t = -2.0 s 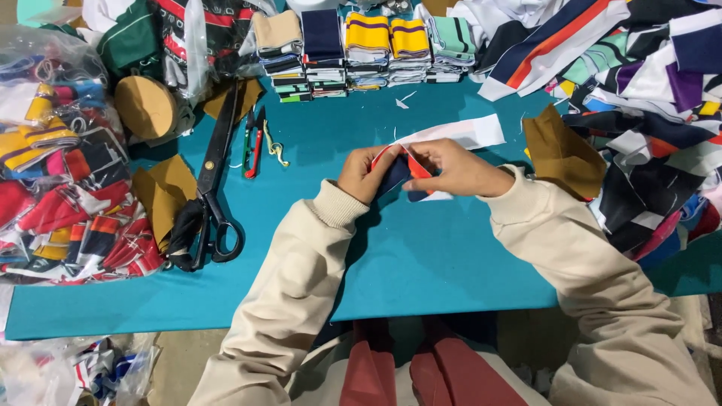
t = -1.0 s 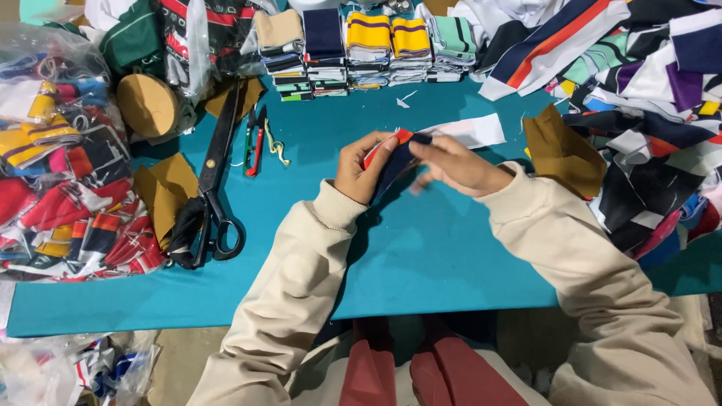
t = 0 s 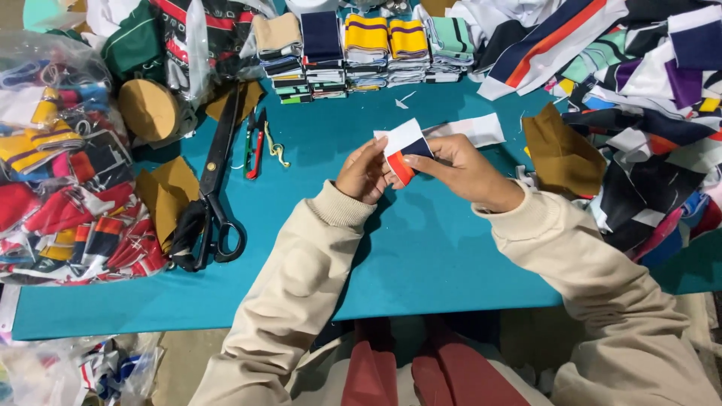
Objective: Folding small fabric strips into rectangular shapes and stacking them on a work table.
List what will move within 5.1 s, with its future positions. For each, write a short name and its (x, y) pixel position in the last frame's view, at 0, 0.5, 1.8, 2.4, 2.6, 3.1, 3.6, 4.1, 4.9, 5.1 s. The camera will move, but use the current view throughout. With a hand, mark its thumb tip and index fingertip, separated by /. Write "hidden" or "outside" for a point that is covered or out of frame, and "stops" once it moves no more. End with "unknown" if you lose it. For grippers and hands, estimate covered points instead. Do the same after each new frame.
navy, orange and white striped fabric strip: (406, 150) (401, 160) (398, 166) (404, 159) (403, 161) (401, 161) (400, 157) (399, 154) (407, 160) (406, 157)
left hand: (384, 141)/(394, 147) (392, 144)/(404, 149) (375, 127)/(383, 131) (407, 161)/(407, 143) (402, 153)/(403, 139) (400, 158)/(396, 141) (404, 159)/(404, 138) (397, 163)/(401, 144) (405, 150)/(407, 137) (400, 150)/(401, 134)
right hand: (401, 160)/(390, 169) (399, 170)/(393, 181) (426, 203)/(431, 203) (417, 172)/(413, 145) (415, 171)/(411, 140) (409, 174)/(409, 151) (412, 157)/(400, 160) (410, 180)/(398, 181) (417, 146)/(419, 149) (419, 147)/(419, 141)

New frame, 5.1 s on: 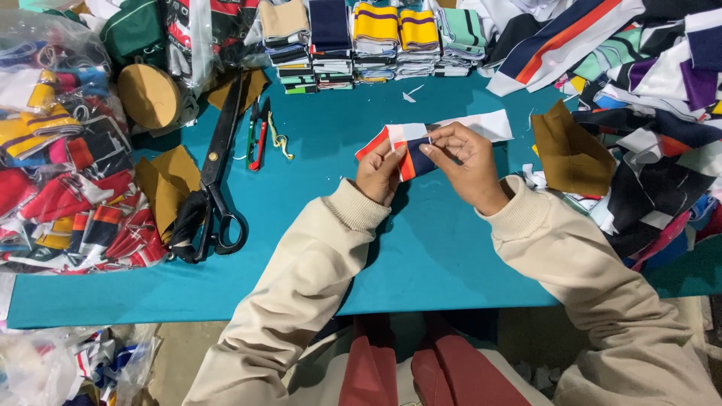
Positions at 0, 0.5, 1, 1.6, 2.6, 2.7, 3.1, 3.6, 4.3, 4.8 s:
navy, orange and white striped fabric strip: (412, 152) (399, 146) (401, 146) (405, 150) (400, 146) (400, 146) (402, 153) (405, 153) (405, 158) (413, 158)
left hand: (406, 145)/(407, 129) (384, 138)/(387, 125) (393, 148)/(401, 135) (405, 135)/(412, 133) (392, 139)/(398, 133) (393, 139)/(400, 136) (401, 149)/(405, 154) (394, 144)/(407, 148) (401, 145)/(413, 150) (397, 140)/(400, 154)
right hand: (426, 142)/(427, 136) (400, 181)/(404, 120) (420, 162)/(397, 166) (419, 162)/(410, 156) (401, 175)/(405, 118) (410, 169)/(403, 124) (421, 158)/(403, 167) (422, 165)/(402, 165) (416, 169)/(408, 170) (420, 158)/(420, 139)

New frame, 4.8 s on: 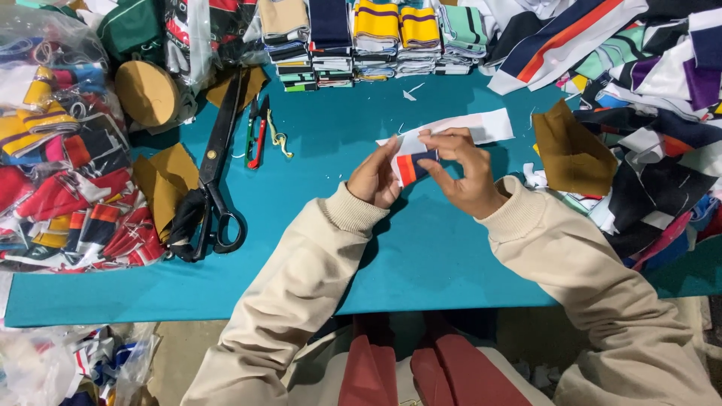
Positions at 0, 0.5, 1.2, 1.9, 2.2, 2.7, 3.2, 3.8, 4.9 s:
navy, orange and white striped fabric strip: (413, 159) (404, 150) (394, 151) (410, 165) (408, 161) (420, 163) (405, 155) (407, 164) (421, 155)
left hand: (397, 141)/(400, 154) (406, 142)/(412, 130) (388, 130)/(405, 124) (403, 142)/(423, 151) (402, 142)/(421, 146) (408, 151)/(417, 151) (395, 142)/(403, 141) (403, 147)/(410, 154) (401, 143)/(413, 144)
right hand: (421, 159)/(420, 140) (433, 141)/(433, 132) (399, 180)/(394, 129) (416, 164)/(409, 167) (413, 181)/(407, 174) (418, 156)/(416, 141) (397, 183)/(406, 120) (423, 157)/(407, 165) (428, 149)/(420, 142)

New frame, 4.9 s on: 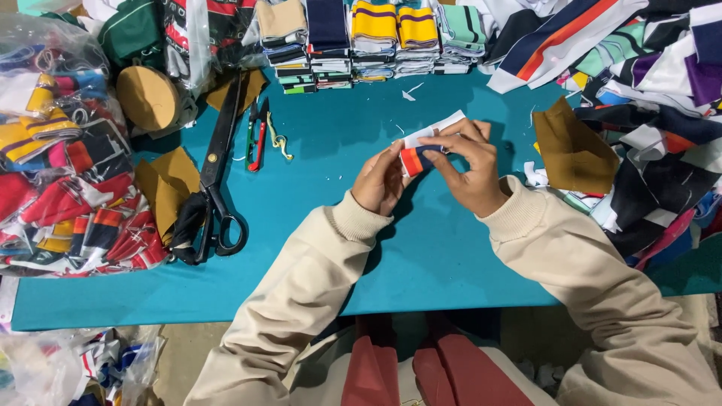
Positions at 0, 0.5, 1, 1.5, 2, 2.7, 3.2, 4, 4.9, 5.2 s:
navy, orange and white striped fabric strip: (420, 153) (414, 144) (408, 150) (412, 154) (425, 152) (408, 145) (407, 147) (422, 151) (406, 151) (409, 157)
left hand: (400, 142)/(413, 143) (403, 142)/(415, 128) (397, 140)/(408, 142) (403, 145)/(413, 145) (412, 147)/(422, 136) (397, 146)/(402, 130) (398, 145)/(405, 131) (406, 144)/(417, 137) (399, 146)/(405, 140) (405, 151)/(414, 145)
right hand: (427, 148)/(418, 141) (445, 145)/(461, 88) (429, 147)/(407, 147) (421, 164)/(415, 166) (432, 142)/(430, 139) (426, 157)/(434, 100) (427, 149)/(408, 151) (425, 150)/(427, 135) (426, 157)/(406, 146) (423, 156)/(408, 166)

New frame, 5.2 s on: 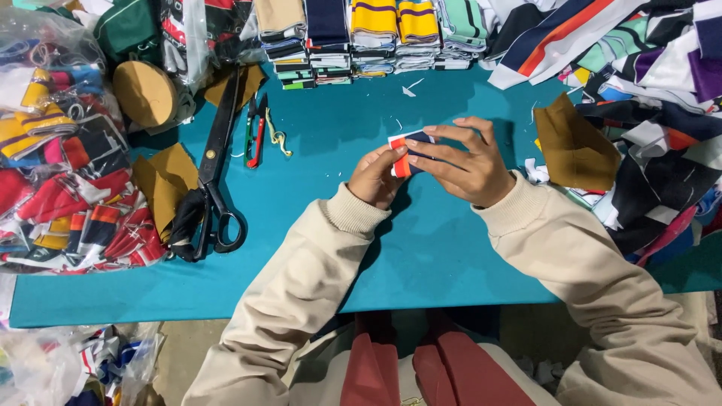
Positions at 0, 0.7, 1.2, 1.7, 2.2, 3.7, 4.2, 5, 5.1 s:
navy, orange and white striped fabric strip: (408, 153) (413, 165) (407, 148) (418, 144) (405, 151) (397, 106) (325, 12) (338, 15) (321, 17)
left hand: (404, 148)/(413, 142) (407, 141)/(427, 131) (400, 139)/(412, 121) (413, 155)/(411, 130) (407, 158)/(404, 148) (378, 106)/(385, 102) outside (345, 18)/(342, 3) (371, 40)/(372, 19)
right hand: (422, 153)/(408, 163) (418, 163)/(413, 155) (423, 148)/(438, 123) (427, 147)/(431, 138) (407, 168)/(391, 132) (425, 140)/(425, 123) (426, 138)/(427, 134) (423, 140)/(423, 138) (424, 139)/(422, 138)

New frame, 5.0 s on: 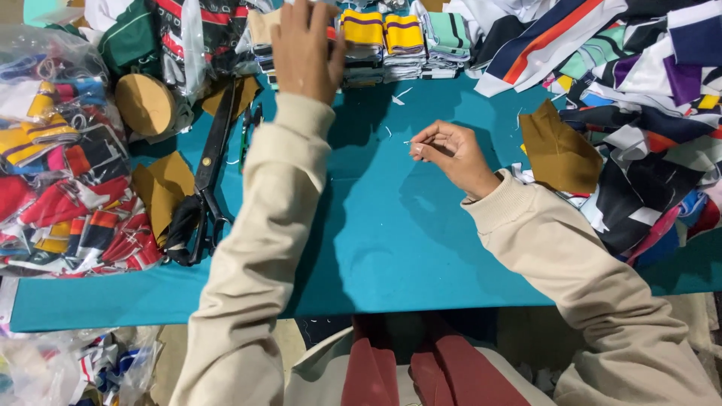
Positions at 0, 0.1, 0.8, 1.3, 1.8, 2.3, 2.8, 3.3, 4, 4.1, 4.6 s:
navy, orange and white striped fabric strip: (327, 28) (310, 29) stops
mint green fabric strip with black stripes: hidden hidden (529, 207) (532, 209) (469, 142) (373, 89) (430, 125) (410, 169) (420, 152) (427, 140) (418, 164)
left hand: (337, 31)/(333, 17) (362, 51)/(362, 31) (515, 211)/(521, 185) (516, 217)/(524, 202) (470, 119)/(460, 122) (288, 35)/(296, 35) (340, 110)/(342, 118) (411, 158)/(412, 135) (375, 142)/(382, 180) (385, 148)/(411, 205) (408, 139)/(421, 146)
right hand: (414, 146)/(414, 144) (415, 145)/(413, 144) (372, 271)/(379, 265) (372, 274)/(387, 269) (424, 196)/(481, 186) (446, 133)/(441, 130) (524, 102)/(519, 92) (441, 160)/(429, 130) (422, 141)/(418, 126) (423, 143)/(421, 127) (406, 180)/(401, 168)

